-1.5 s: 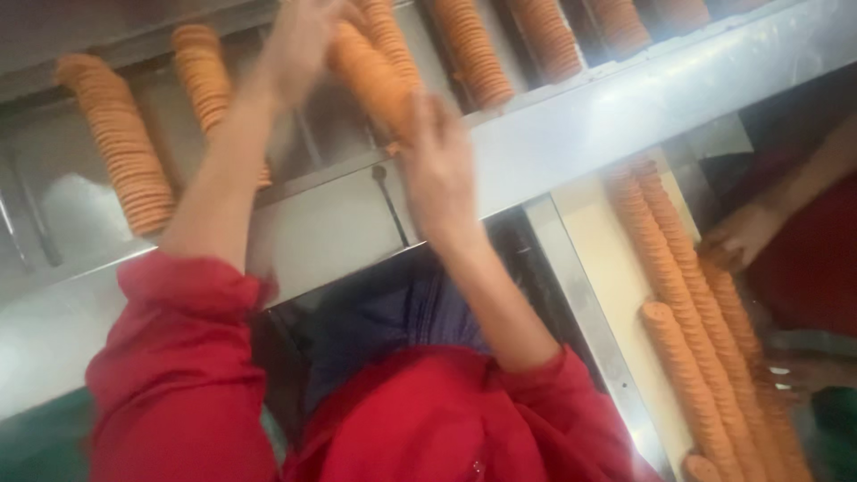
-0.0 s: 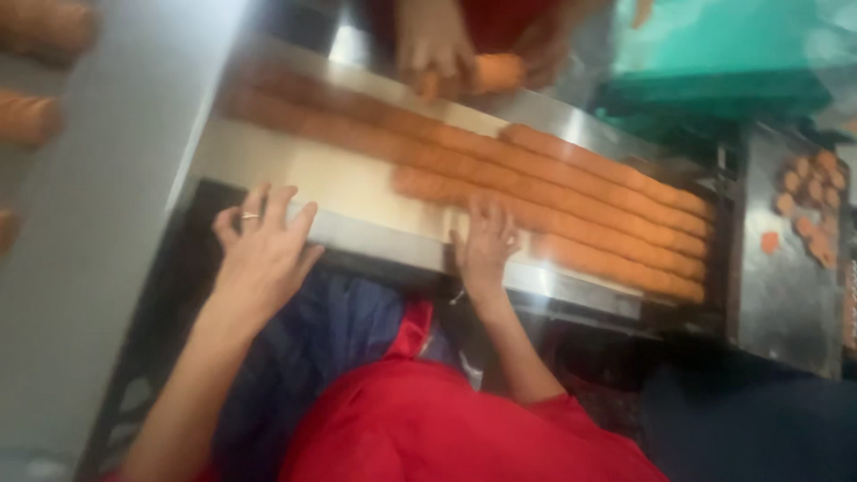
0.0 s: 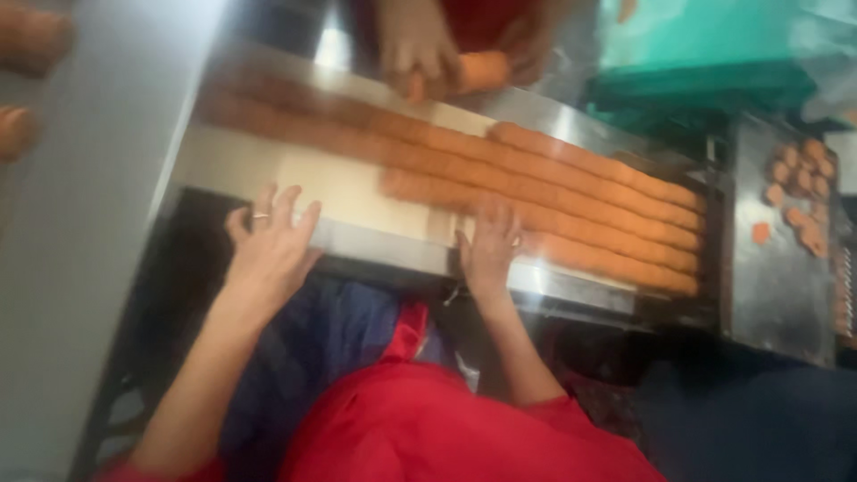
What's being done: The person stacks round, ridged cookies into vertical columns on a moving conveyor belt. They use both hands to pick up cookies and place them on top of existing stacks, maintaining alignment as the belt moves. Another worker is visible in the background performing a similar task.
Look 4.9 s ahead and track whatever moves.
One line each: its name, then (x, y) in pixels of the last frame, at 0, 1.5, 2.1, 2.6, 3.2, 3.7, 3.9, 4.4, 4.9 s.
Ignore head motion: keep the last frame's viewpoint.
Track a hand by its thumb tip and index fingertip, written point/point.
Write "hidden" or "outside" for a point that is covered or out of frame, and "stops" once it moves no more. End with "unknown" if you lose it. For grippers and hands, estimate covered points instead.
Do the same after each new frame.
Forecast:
stack of orange cookies: (431, 190) (182, 151) outside hidden hidden hidden hidden hidden hidden
stack of orange cookies: hidden (529, 267) (529, 267) (529, 267) (528, 249) (448, 254) (392, 259) outside outside
left hand: (320, 252)/(319, 205) (165, 192)/(128, 136) (6, 175)/outside (281, 238)/(302, 222) (465, 256)/(473, 229) (411, 266)/(422, 227) (367, 242)/(371, 229) outside outside
right hand: (455, 234)/(480, 202) (240, 190)/(232, 147) (59, 246)/(16, 191) (404, 261)/(407, 232) (570, 281)/(588, 252) (475, 275)/(485, 242) (426, 268)/(426, 236) (8, 200)/outside (8, 256)/outside

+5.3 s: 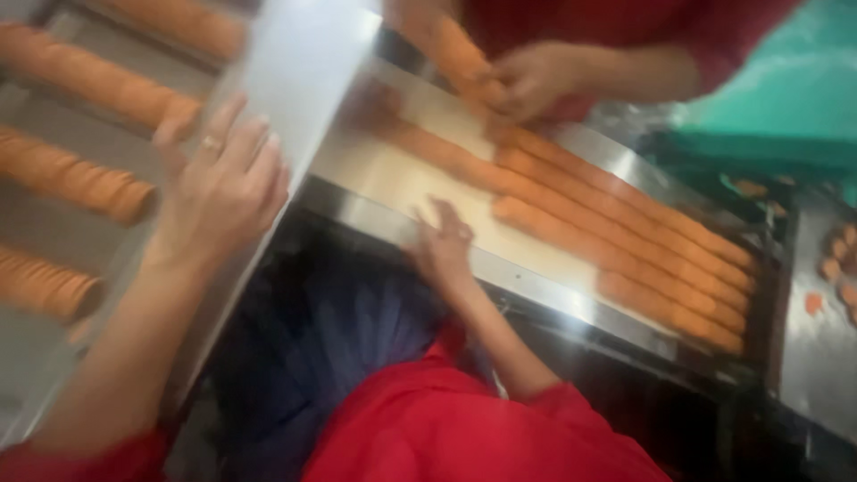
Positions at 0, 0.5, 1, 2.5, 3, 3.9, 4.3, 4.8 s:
stack of orange cookies: (546, 228) (535, 239) (493, 246) outside (16, 232) (32, 157) stops
left hand: (282, 162)/(267, 154) (455, 233)/(475, 206) (472, 244)/(485, 216) (140, 283)/(129, 260) (138, 261)/(106, 206) (300, 283)/(311, 251) (311, 310)/(323, 280) (297, 297)/(307, 269)
right hand: (406, 246)/(415, 209) (571, 269)/(597, 249) (501, 260)/(514, 231) (234, 239)/(219, 210) (503, 163)/(516, 153) (175, 184)/(155, 119) (189, 212)/(191, 173) (183, 226)/(191, 206)

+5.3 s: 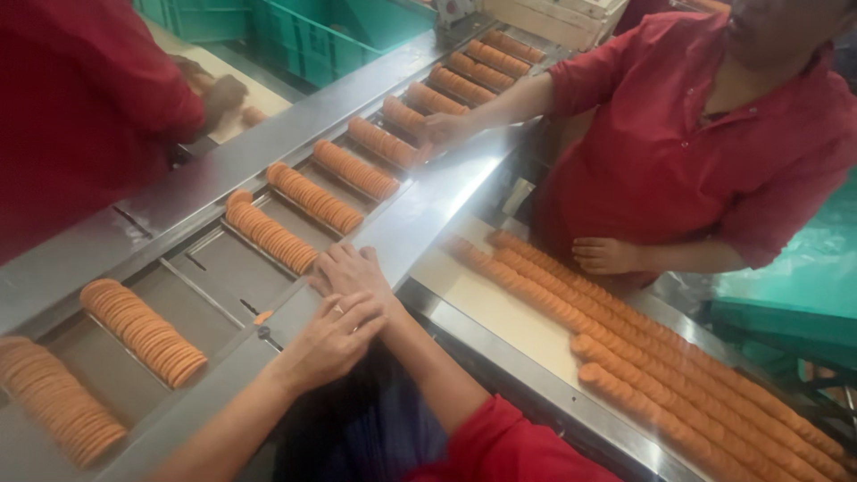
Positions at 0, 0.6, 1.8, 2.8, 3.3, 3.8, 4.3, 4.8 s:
stack of orange cookies: (623, 398) (623, 398) (623, 398) (579, 400) (513, 295) (292, 210) (322, 183) hidden
left hand: (366, 341)/(382, 319) (360, 340)/(380, 317) (340, 346)/(351, 324) (536, 396)/(556, 368) (491, 275)/(499, 265) (277, 161)/(280, 165) (383, 225)/(380, 201) (508, 359)/(533, 321)
right hand: (310, 285)/(321, 269) (307, 288)/(317, 270) (536, 405)/(546, 378) (587, 433)/(607, 403) (524, 321)/(542, 296) (334, 228)/(335, 192) (484, 385)/(498, 354) (598, 407)/(626, 383)

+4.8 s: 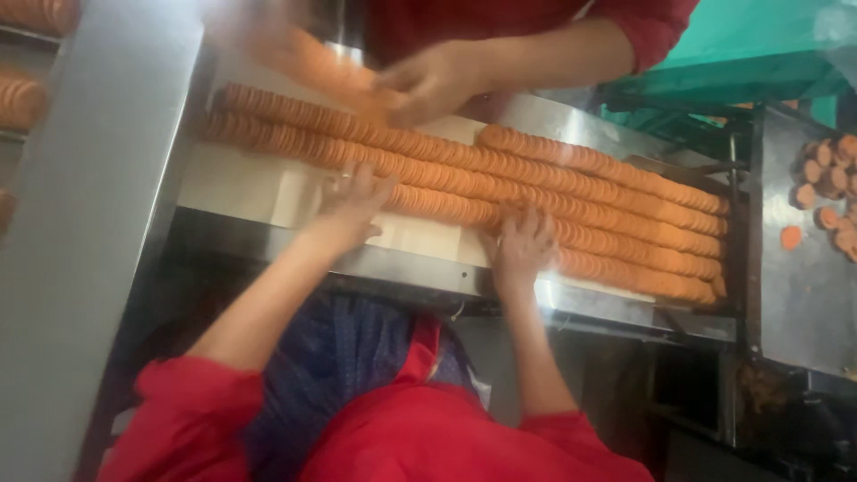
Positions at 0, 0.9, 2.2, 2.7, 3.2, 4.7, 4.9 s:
stack of orange cookies: (442, 205) (391, 199) outside hidden hidden hidden hidden
round orange cookie: hidden (476, 237) (476, 237) (476, 237) (452, 218) hidden hidden
stack of orange cookies: hidden (542, 229) (542, 229) (542, 229) (530, 225) outside outside
left hand: (378, 230)/(391, 178) (354, 206)/(370, 172) outside (388, 249)/(382, 212) (449, 234)/(456, 203) outside outside
right hand: (484, 237)/(506, 205) (413, 233)/(429, 203) (299, 310)/(275, 308) (535, 268)/(544, 245) (583, 256)/(608, 228) (14, 326)/outside (125, 306)/(78, 307)

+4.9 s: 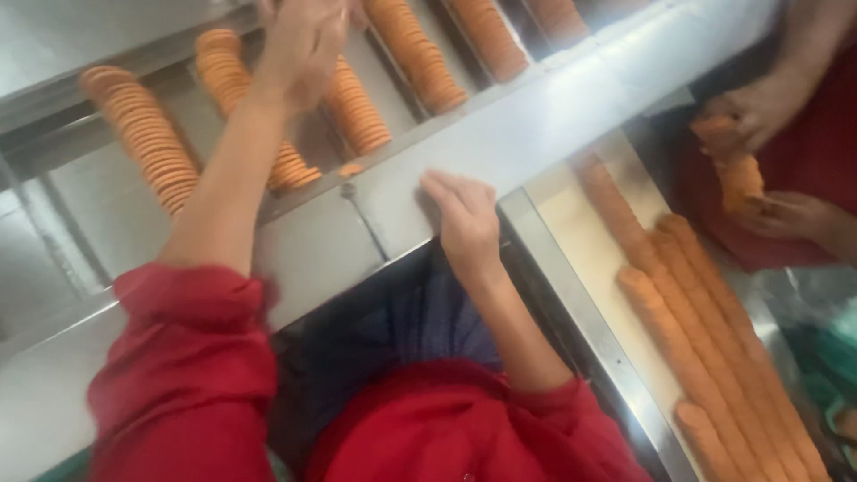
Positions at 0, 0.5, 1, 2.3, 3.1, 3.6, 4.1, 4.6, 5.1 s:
stack of orange cookies: (653, 315) (653, 315) (640, 320) (510, 134) (94, 134) (94, 134) (94, 134) (94, 134) hidden
small bunch of orange cookies: hidden hidden hidden hidden hidden (148, 82) (177, 39) (265, 163) hidden
left hand: (333, 19)/(347, 26) (493, 197)/(503, 177) (578, 305)/(606, 276) (427, 113)/(445, 60) (164, 36)/(143, 4) (146, 90)/(165, 64) (179, 51)/(180, 25) (277, 182)/(279, 152) (271, 177)/(265, 168)
right hand: (437, 198)/(427, 179) (628, 359)/(660, 350) (641, 368)/(678, 359) (502, 161)/(531, 122) (435, 155)/(429, 124) (436, 149)/(433, 123) (360, 185)/(345, 165) (381, 211)/(373, 194) (459, 272)/(459, 260)

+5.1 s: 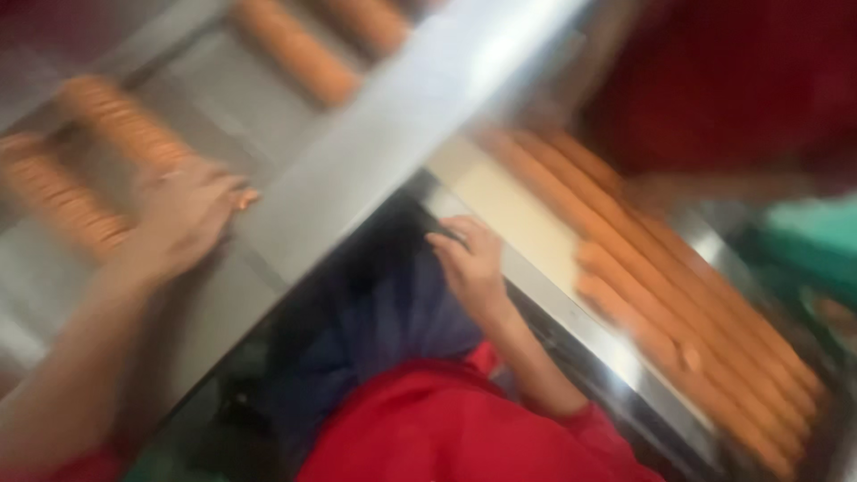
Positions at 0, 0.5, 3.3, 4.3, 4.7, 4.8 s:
stack of orange cookies: (619, 312) (619, 312) (315, 76) hidden hidden hidden
stack of orange cookies: hidden (595, 282) (595, 282) (558, 281) (556, 273) (553, 272)
right hand: (436, 251)/(433, 239) (626, 360)/(645, 347) (610, 336)/(630, 318) (594, 328)/(618, 301) (578, 306)/(607, 286) (578, 304)/(603, 285)

